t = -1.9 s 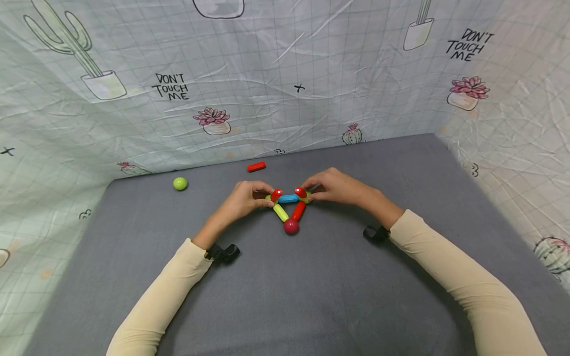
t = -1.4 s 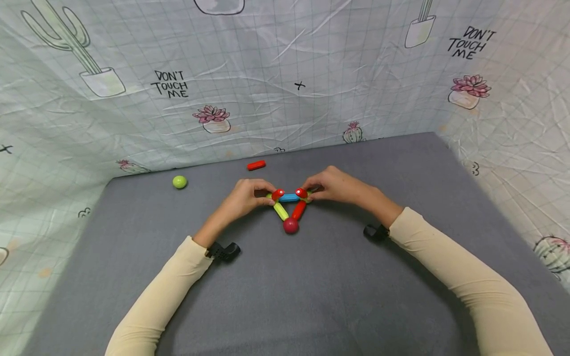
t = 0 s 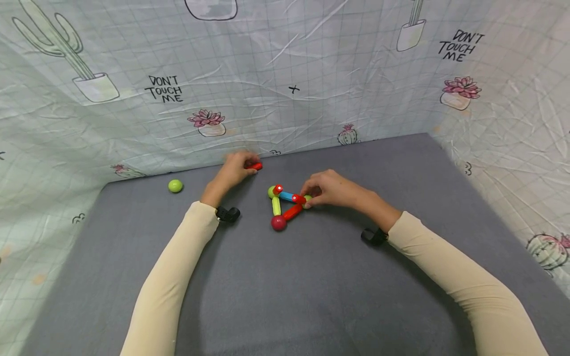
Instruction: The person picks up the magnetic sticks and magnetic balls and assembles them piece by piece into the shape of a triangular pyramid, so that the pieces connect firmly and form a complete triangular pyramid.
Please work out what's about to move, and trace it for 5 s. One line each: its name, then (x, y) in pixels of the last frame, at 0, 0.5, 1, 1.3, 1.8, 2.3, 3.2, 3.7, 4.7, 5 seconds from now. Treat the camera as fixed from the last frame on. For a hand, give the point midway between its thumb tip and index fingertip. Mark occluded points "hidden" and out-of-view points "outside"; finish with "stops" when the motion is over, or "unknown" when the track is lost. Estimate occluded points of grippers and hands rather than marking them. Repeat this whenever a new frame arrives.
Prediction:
red magnetic stick: (256, 166) (254, 167) (251, 166) (251, 168) (251, 176) (254, 187) (259, 196) (264, 200) (274, 204) (277, 205)
left hand: (256, 166) (252, 167) (251, 168) (250, 169) (251, 178) (254, 189) (259, 197) (264, 200) (274, 204) (277, 205)

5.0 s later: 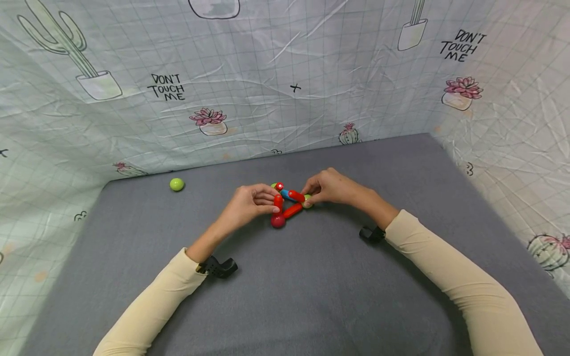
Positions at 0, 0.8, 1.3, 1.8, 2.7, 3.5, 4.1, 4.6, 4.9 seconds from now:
left hand: (278, 204) (279, 203) (279, 202) (279, 203) (257, 192) (198, 178) (177, 177) (170, 179) (174, 181)

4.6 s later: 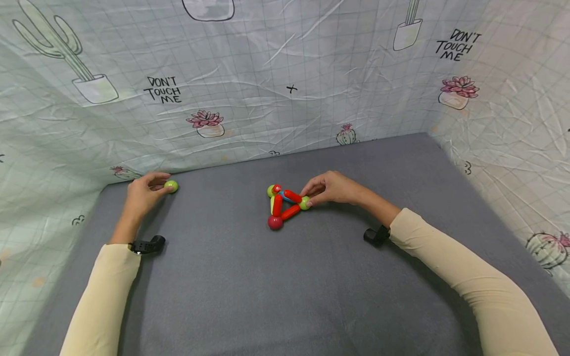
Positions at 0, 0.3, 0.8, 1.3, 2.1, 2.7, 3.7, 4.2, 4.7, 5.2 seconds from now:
green magnetic ball: (171, 186) (174, 186) (175, 185) (176, 185) (182, 181) (200, 176) (234, 176) (245, 177) (254, 179) (270, 181)
left hand: (168, 182) (172, 183) (174, 184) (175, 184) (183, 181) (201, 176) (236, 178) (246, 180) (256, 182) (272, 184)

